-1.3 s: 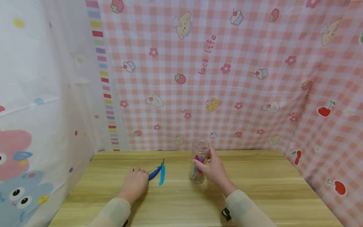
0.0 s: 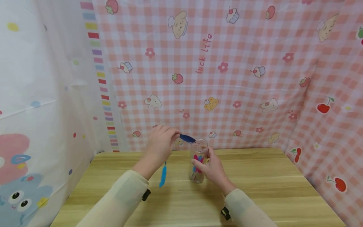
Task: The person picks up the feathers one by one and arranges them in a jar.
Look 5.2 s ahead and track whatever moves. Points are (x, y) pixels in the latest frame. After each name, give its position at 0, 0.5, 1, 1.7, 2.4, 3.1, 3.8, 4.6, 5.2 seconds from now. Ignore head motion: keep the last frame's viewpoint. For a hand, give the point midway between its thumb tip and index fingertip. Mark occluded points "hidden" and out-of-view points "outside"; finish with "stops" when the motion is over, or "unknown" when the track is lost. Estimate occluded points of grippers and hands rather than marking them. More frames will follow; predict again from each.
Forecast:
dark blue feather: (187, 138) (194, 155) stops
pale pink feather: hidden hidden hidden (142, 179) (143, 178) (167, 148) (191, 143) (199, 158) (199, 158)
left hand: (179, 134) (192, 134) (172, 153) (139, 182) (138, 181) (161, 147) (186, 135) (165, 168) (161, 177)

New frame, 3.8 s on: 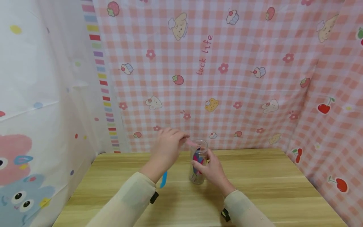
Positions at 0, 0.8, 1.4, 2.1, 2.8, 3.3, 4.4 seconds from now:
pale pink feather: (192, 144) (200, 159) (200, 159) (200, 159) (200, 159) (200, 159) hidden
light blue feather: (165, 177) (165, 177) (165, 173) (174, 183) (163, 168) (174, 143) (199, 152)
left hand: (187, 136) (166, 168) (162, 178) (169, 181) (163, 167) (172, 141) (175, 150)

